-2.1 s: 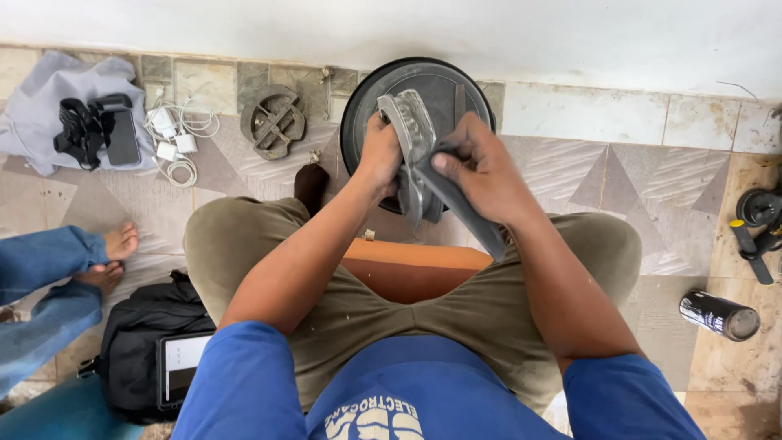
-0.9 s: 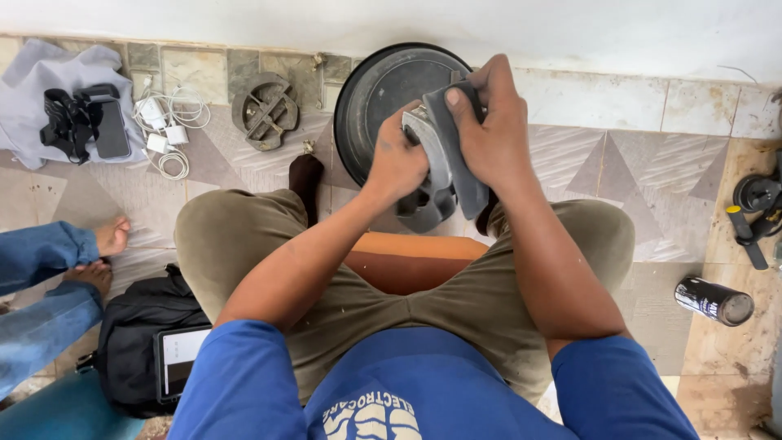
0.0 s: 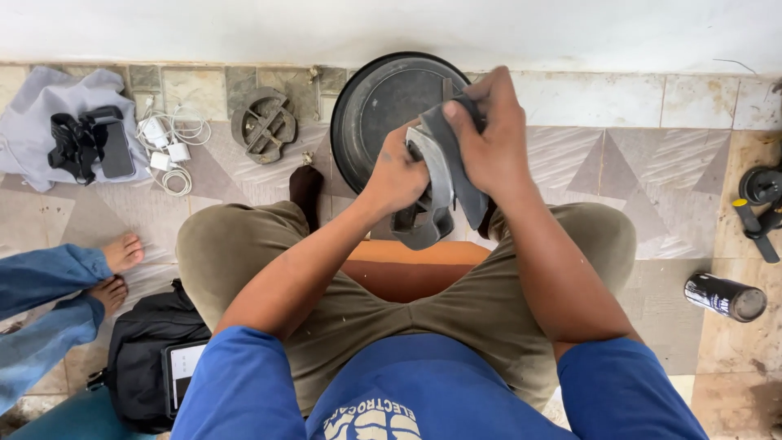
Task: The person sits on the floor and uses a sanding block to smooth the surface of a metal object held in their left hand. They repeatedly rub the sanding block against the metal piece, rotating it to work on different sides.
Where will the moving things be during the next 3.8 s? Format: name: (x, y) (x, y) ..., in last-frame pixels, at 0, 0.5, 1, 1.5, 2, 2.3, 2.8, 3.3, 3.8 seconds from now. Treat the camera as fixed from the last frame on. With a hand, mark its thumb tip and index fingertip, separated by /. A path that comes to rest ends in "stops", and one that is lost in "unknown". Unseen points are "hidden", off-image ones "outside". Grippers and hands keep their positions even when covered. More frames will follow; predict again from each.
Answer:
gray semicircular metal casting: (431, 183) (421, 173) (420, 175) (407, 158) (361, 166) (381, 160) (396, 161) (401, 184) (406, 174)
folded dark gray sandpaper: (457, 161) (448, 154) (445, 182) (445, 188) (481, 178) (478, 178) (456, 209) (449, 198) (452, 181)
left hand: (439, 150)/(434, 155) (434, 133)/(427, 148) (431, 136)/(435, 140) (416, 120)/(410, 136) (406, 125)/(381, 148) (420, 124)/(399, 142) (411, 142)/(408, 150) (439, 161)/(437, 147) (423, 142)/(435, 134)
right hand: (452, 101)/(470, 100) (447, 94)/(457, 105) (456, 112)/(452, 121) (446, 128)/(442, 136) (484, 126)/(495, 107) (476, 133)/(491, 113) (438, 181)/(452, 167) (425, 169)/(420, 161) (429, 151)/(426, 139)

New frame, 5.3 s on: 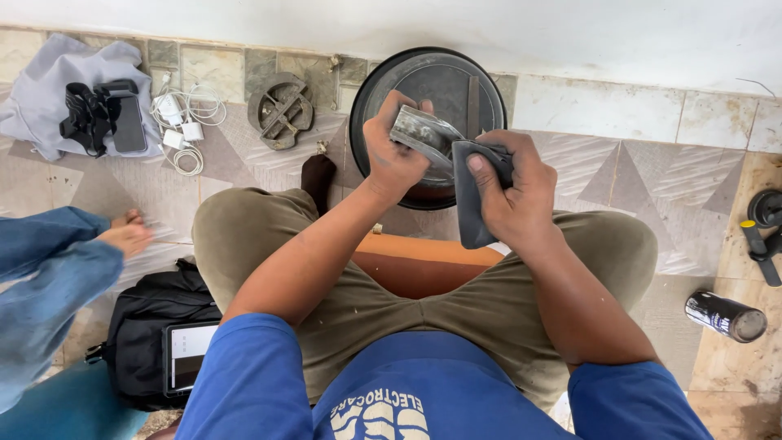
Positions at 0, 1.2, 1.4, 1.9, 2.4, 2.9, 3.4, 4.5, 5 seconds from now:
gray semicircular metal casting: (426, 138) (452, 168) (453, 165) (453, 167) (454, 169) (447, 160) (439, 150) (416, 130) (418, 128)
folded dark gray sandpaper: (474, 192) (492, 180) (499, 174) (477, 170) (481, 185) (476, 166) (509, 154) (501, 174) (480, 179)
left hand: (419, 106)/(417, 131) (465, 156)/(454, 165) (457, 154)/(452, 147) (460, 179)/(456, 175) (448, 157)/(452, 150) (451, 174)/(450, 172) (455, 123)/(439, 135) (415, 110)/(381, 97) (417, 141)/(377, 113)
right hand: (479, 153)/(485, 135) (472, 146)/(469, 137) (492, 141)/(490, 132) (465, 132)/(461, 127) (480, 154)/(477, 152) (463, 130)/(455, 125) (512, 137)/(524, 118) (502, 130)/(512, 99) (496, 140)/(504, 112)

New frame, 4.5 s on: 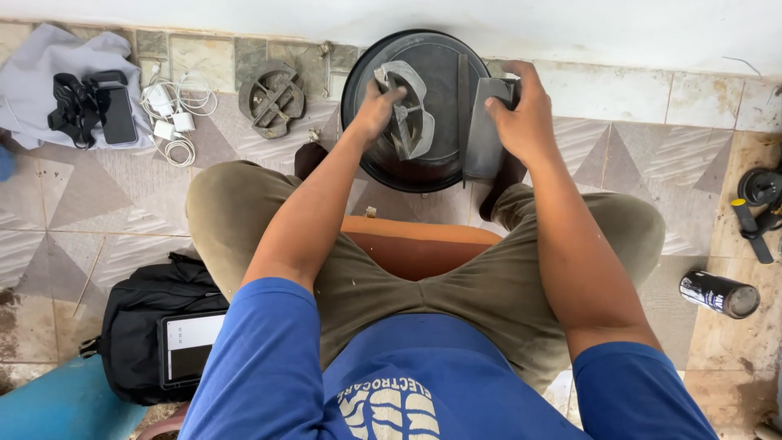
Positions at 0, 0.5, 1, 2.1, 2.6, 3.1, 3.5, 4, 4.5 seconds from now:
gray semicircular metal casting: (407, 110) (409, 107) (396, 114) (403, 118) (411, 117) (405, 112) (397, 106) (394, 76) (397, 73)
folded dark gray sandpaper: (487, 126) (474, 126) (478, 110) (473, 114) (454, 81) stops
flat metal hand file: (463, 112) (463, 112) (463, 112) (463, 112) (491, 98) (501, 84) (505, 68) (436, 183) (441, 193)
left hand: (405, 88)/(372, 78) (408, 121)/(368, 93) (407, 124)/(384, 101) (396, 108)/(379, 106) (402, 115)/(385, 108) (376, 95)/(406, 101) (375, 102)/(404, 104) (354, 55)/(410, 71) (356, 68)/(392, 77)
right hand: (491, 100)/(499, 69) (486, 112)/(493, 84) (504, 101)/(512, 78) (493, 134)/(509, 96) (503, 117)/(524, 78) (497, 107)/(508, 92) (504, 92)/(513, 73) (453, 198)/(447, 161) (474, 231)/(476, 193)

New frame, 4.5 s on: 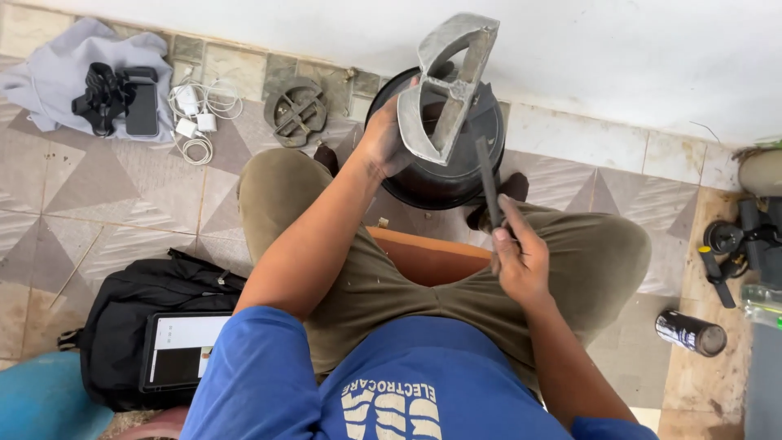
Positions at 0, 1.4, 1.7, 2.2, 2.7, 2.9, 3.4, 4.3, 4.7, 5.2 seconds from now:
gray semicircular metal casting: (447, 89) (456, 128) (454, 123) (471, 146) (447, 113) (440, 101) (448, 112) (450, 109) (455, 116) (460, 119)
flat metal hand file: (489, 187) (490, 150) (480, 130) (481, 102) (495, 131) (507, 131) (481, 123) (494, 127) (487, 94) (488, 75)
left hand: (415, 80)/(440, 93) (435, 111)/(466, 119) (442, 101)/(467, 117) (465, 125)/(471, 130) (430, 92)/(458, 111) (424, 81)/(447, 109) (428, 99)/(444, 104) (432, 90)/(446, 106) (434, 101)/(447, 105) (440, 99)/(449, 99)
right hand: (501, 233)/(503, 200) (496, 209)/(497, 179) (498, 192)/(492, 164) (495, 172)/(488, 139) (501, 189)/(506, 155) (506, 189)/(513, 157) (488, 176)/(479, 147) (495, 183)/(488, 154) (488, 160)/(481, 126) (491, 144)/(483, 109)

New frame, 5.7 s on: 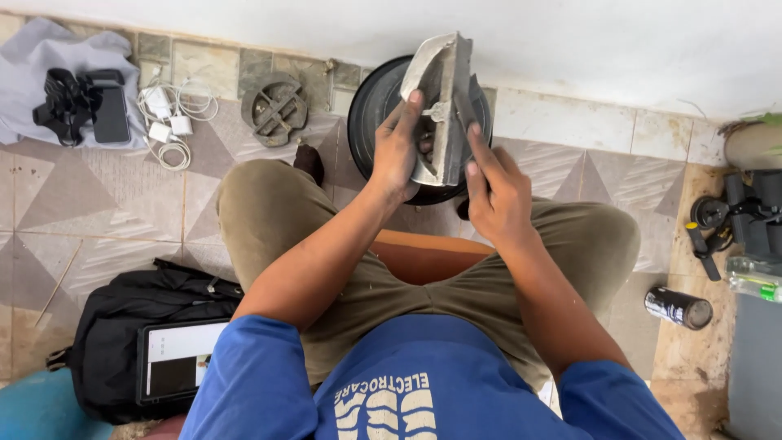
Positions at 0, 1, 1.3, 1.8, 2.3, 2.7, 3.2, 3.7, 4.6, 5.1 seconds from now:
gray semicircular metal casting: (439, 110) (428, 114) (430, 99) (450, 92) (422, 87) (407, 92) (425, 126) (430, 128) (447, 139) (439, 134)
flat metal hand file: (467, 120) (470, 116) (472, 113) (483, 165) (462, 183) (504, 206) (463, 193) (455, 158) (493, 175) (488, 182)
left hand: (418, 95)/(421, 92) (414, 115)/(401, 110) (419, 116)/(396, 75) (440, 120)/(422, 86) (401, 106)/(397, 84) (385, 92)/(401, 94) (398, 114)/(417, 110) (408, 117)/(421, 114) (422, 115)/(440, 149) (415, 116)/(441, 136)
right hand: (480, 165)/(472, 128) (488, 164)/(472, 127) (472, 163)/(473, 124) (485, 165)/(483, 126) (466, 212)/(454, 177) (508, 228)/(520, 194) (484, 211)/(475, 187) (481, 179)/(470, 159) (511, 205)/(504, 174) (501, 207)/(497, 176)

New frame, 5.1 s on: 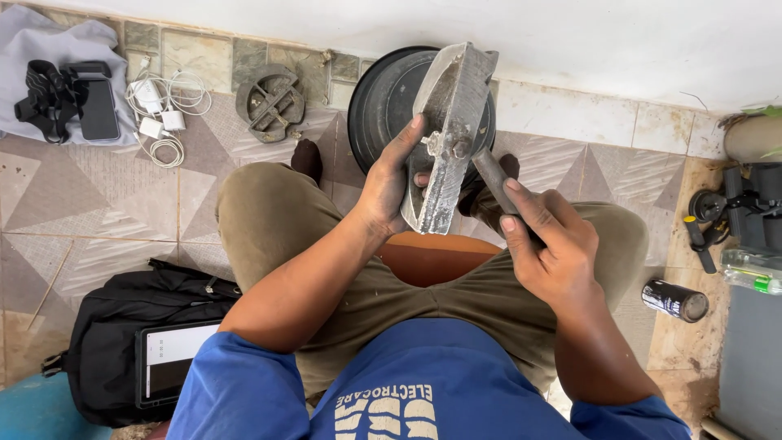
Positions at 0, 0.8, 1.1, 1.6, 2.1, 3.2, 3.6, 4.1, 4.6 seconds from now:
gray semicircular metal casting: (450, 139) (434, 121) (437, 125) (441, 121) stops
flat metal hand file: (501, 189) (452, 149) (458, 136) (451, 141) (447, 130) (450, 127) (452, 135) stops
left hand: (426, 121)/(452, 141) (429, 139)/(425, 117) (449, 142)/(423, 108) (452, 159)/(428, 94) (439, 155)/(431, 95) (445, 160)/(435, 91) (449, 157)/(432, 92) (445, 151)/(430, 94) (449, 145)/(430, 95)
right hand: (514, 215)/(511, 184) (431, 144)/(448, 113) (462, 142)/(461, 111) (453, 147)/(446, 124) (446, 134)/(444, 108) (450, 139)/(446, 114) (451, 149)/(458, 117) (447, 149)/(452, 117) (450, 143)/(458, 112)

